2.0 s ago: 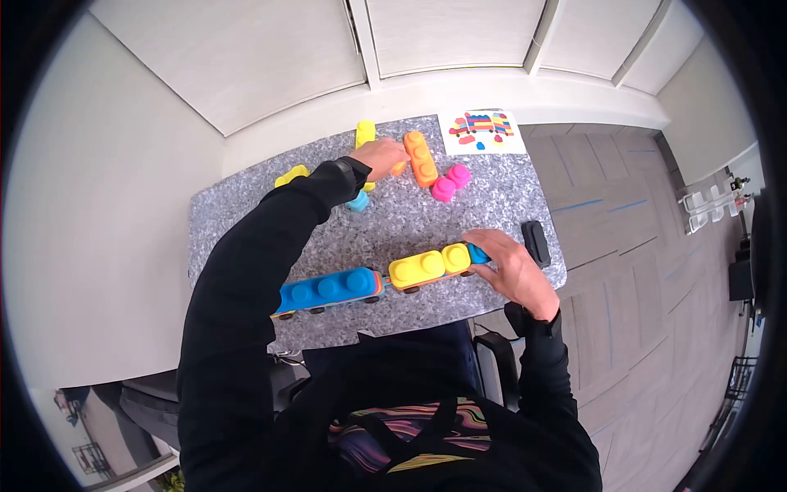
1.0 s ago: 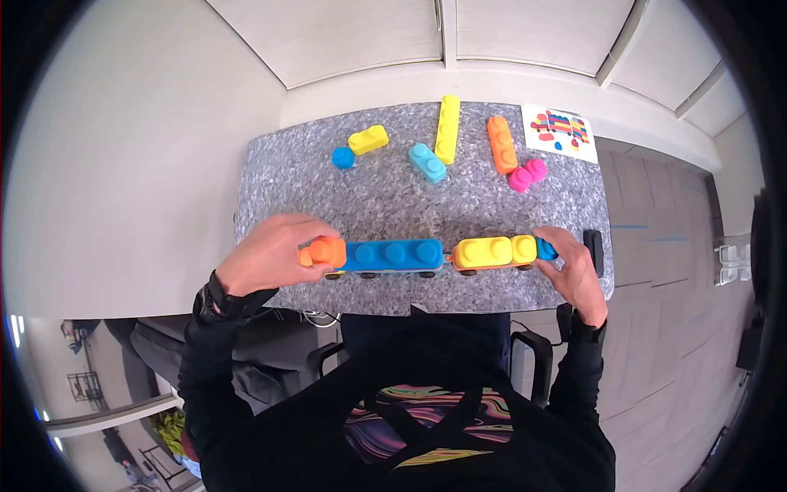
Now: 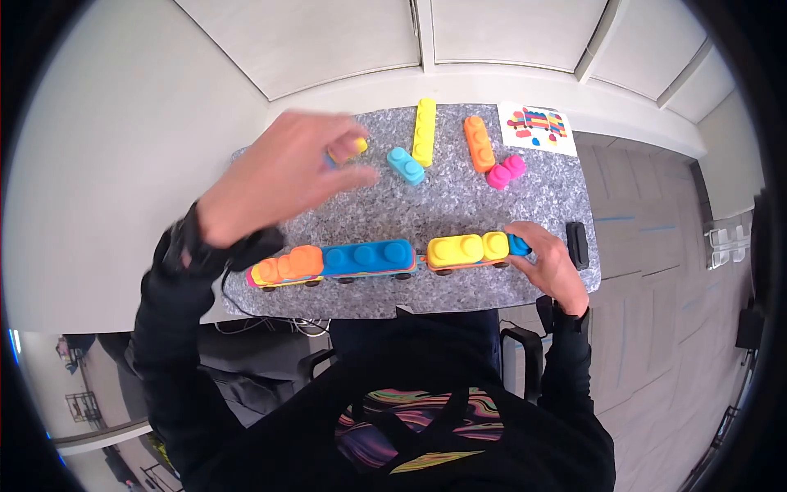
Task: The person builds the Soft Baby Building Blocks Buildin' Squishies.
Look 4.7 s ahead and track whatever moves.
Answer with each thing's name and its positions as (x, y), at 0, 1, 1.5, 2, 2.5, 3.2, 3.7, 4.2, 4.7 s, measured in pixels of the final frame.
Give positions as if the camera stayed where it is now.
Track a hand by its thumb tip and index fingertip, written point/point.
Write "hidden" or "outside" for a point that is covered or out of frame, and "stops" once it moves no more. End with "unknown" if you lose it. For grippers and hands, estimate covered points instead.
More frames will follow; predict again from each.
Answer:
long yellow four-stud block: (424, 132) (425, 128) (483, 147) (490, 236) (491, 241) (491, 243) (490, 244) (476, 245) (471, 252)
left hand: (370, 178)/(362, 136) (433, 152)/(411, 139) (449, 174)/(443, 150) (444, 254)/(450, 223) (447, 264)/(448, 237) (450, 269)/(447, 241) (448, 271)/(444, 245) (406, 161)/(418, 148) (404, 173)/(413, 157)
right hand: (509, 257)/(508, 226) (511, 259)/(510, 227) (539, 218)/(555, 173) (532, 246)/(533, 211) (531, 255)/(533, 221) (530, 255)/(531, 222) (529, 255)/(529, 222) (521, 258)/(522, 224) (519, 258)/(521, 225)

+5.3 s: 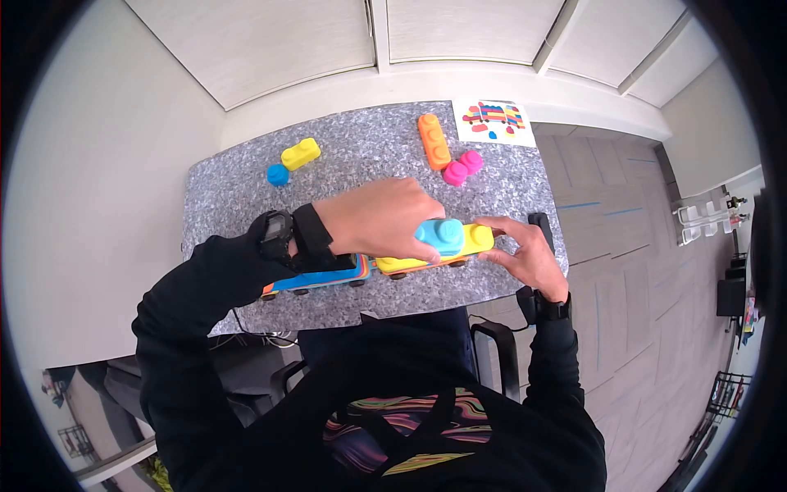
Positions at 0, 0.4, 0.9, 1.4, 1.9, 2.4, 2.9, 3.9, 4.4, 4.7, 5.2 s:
small orange block: (258, 276) (258, 276) (258, 276) (258, 276) (258, 276) (258, 276) (258, 276) (264, 281) (275, 246) (280, 218) (284, 191)
long yellow four-stud block: (435, 252) (435, 252) (435, 252) (435, 252) (435, 252) (435, 252) (435, 252) (417, 253) (435, 230) (437, 203) (442, 181)
light blue two-stud block: (439, 236) (450, 239) (452, 240) (441, 242) (441, 242) (441, 242) (441, 242) (446, 244) (458, 218) (460, 191) (460, 167)
small pink block: (470, 162) (470, 162) (470, 162) (470, 162) (511, 179) (491, 231) (488, 235) (489, 235) (498, 207) (502, 187) (503, 169)
three-car toy block train: (353, 271) (353, 271) (353, 271) (353, 271) (353, 271) (353, 271) (353, 271) (349, 266) (365, 243) (367, 217) (366, 194)
left hand: (431, 254)/(428, 225) (445, 263)/(430, 231) (445, 275)/(428, 231) (290, 272)/(298, 220) (190, 295)/(177, 269) (222, 304)/(209, 275) (229, 298)/(218, 276) (242, 301)/(215, 273) (246, 273)/(224, 247) (249, 256)/(229, 229) (253, 241)/(233, 215)
right hand: (481, 258)/(479, 219) (480, 257)/(478, 217) (500, 243)/(492, 202) (477, 176)/(465, 146) (513, 188)/(518, 160) (490, 249)/(489, 213) (484, 255)/(481, 219) (455, 260)/(460, 228) (464, 234)/(472, 210) (466, 218)/(474, 202) (468, 202)/(482, 188)

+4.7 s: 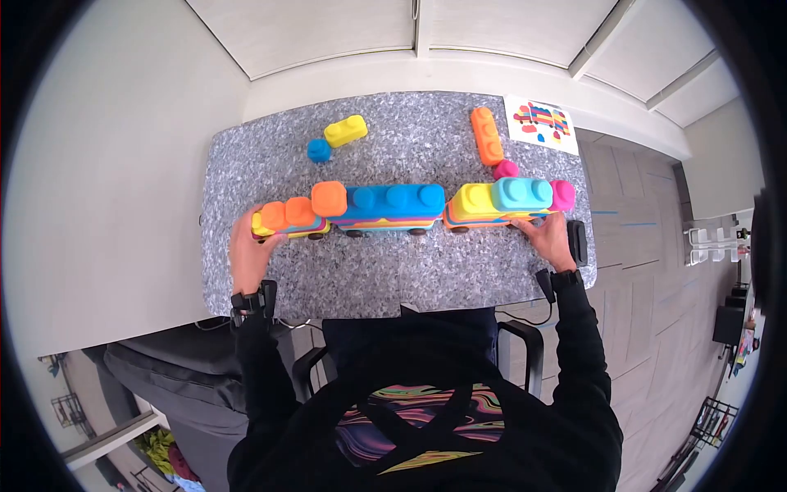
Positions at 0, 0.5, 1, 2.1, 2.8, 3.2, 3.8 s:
small orange block: (328, 198) (337, 169) stops
long yellow four-stud block: (494, 200) (499, 179) (508, 175) stops
light blue two-stud block: (521, 193) (523, 169) stops
small pink block: (562, 196) (563, 177) stops
three-car toy block train: (421, 207) (420, 182) (413, 182) stops
left hand: (281, 236)/(261, 204) (286, 219)/(266, 190) (281, 218)/(248, 185) (363, 267)/(354, 280) (371, 266)/(355, 275) stops
right hand: (514, 218)/(522, 203) (516, 202)/(529, 190) (533, 201)/(545, 188) (456, 239)/(464, 267) (447, 252)/(459, 274) (444, 255)/(456, 274) (442, 260)/(457, 274)

